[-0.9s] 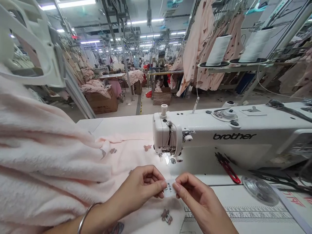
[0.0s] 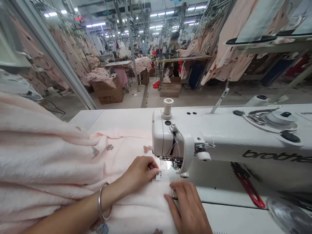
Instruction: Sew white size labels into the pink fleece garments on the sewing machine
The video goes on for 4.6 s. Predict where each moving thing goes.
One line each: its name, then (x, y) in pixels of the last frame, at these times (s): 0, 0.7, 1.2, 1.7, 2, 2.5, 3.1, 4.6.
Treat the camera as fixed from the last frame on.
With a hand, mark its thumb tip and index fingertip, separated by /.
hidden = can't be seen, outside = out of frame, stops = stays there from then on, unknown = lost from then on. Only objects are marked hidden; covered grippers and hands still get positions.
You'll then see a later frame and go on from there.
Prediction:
white size label: (160, 175) (161, 175) (160, 175) (161, 175) (162, 175) (160, 172) (161, 172) (160, 161)
left hand: (159, 170)/(157, 174) (155, 171)/(155, 176) (152, 181)/(157, 172) (151, 199)/(163, 182) (152, 197)/(163, 182) (151, 193)/(162, 178) (151, 193)/(162, 179) (150, 177)/(159, 167)
right hand: (171, 193)/(170, 188) (170, 194)/(168, 180) (171, 194)/(167, 180) (171, 195)/(166, 181) (172, 194)/(167, 180) (184, 190)/(167, 175) (187, 193)/(168, 179) (180, 183)/(165, 169)

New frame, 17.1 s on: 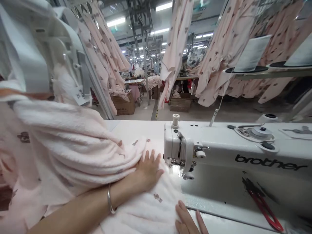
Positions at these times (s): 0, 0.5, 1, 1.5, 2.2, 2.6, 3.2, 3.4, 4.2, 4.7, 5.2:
white size label: (79, 97) (103, 125) (134, 161) (180, 213) (177, 213) (174, 201) (170, 190) (172, 191) (172, 192) stops
pink fleece garment: (90, 159) (79, 176) (79, 176) (79, 176) (79, 176) (100, 165) (101, 169) (102, 166) stops
left hand: (162, 170)/(159, 157) (75, 96)/(97, 94) unknown

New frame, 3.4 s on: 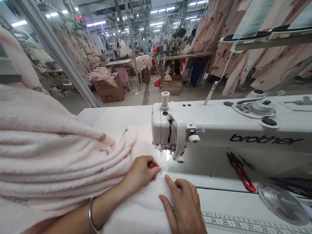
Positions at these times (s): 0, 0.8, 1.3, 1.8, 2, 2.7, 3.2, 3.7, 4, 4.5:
pink fleece garment: (78, 162) (80, 163) (77, 165) (77, 163) (78, 162) (73, 167) stops
left hand: (161, 168)/(158, 171) (161, 167)/(159, 171) (156, 199)/(164, 178) (154, 195)/(164, 178) (154, 195)/(163, 179) (161, 168)/(159, 172) (161, 168)/(159, 171) (161, 169)/(158, 172) (161, 169)/(158, 172) (154, 196)/(164, 179)

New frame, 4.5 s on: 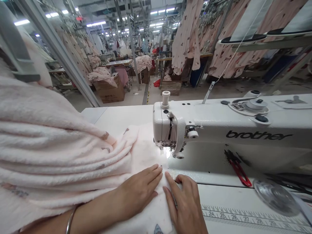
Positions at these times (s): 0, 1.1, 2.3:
white size label: (164, 169) (162, 154) (161, 150)
pink fleece garment: (80, 161) (88, 149) (92, 149)
left hand: (155, 191)/(164, 174) (152, 175)/(162, 162) (153, 164)/(160, 154)
right hand: (166, 188)/(167, 173) (182, 168)/(166, 156) (183, 177)/(164, 157)

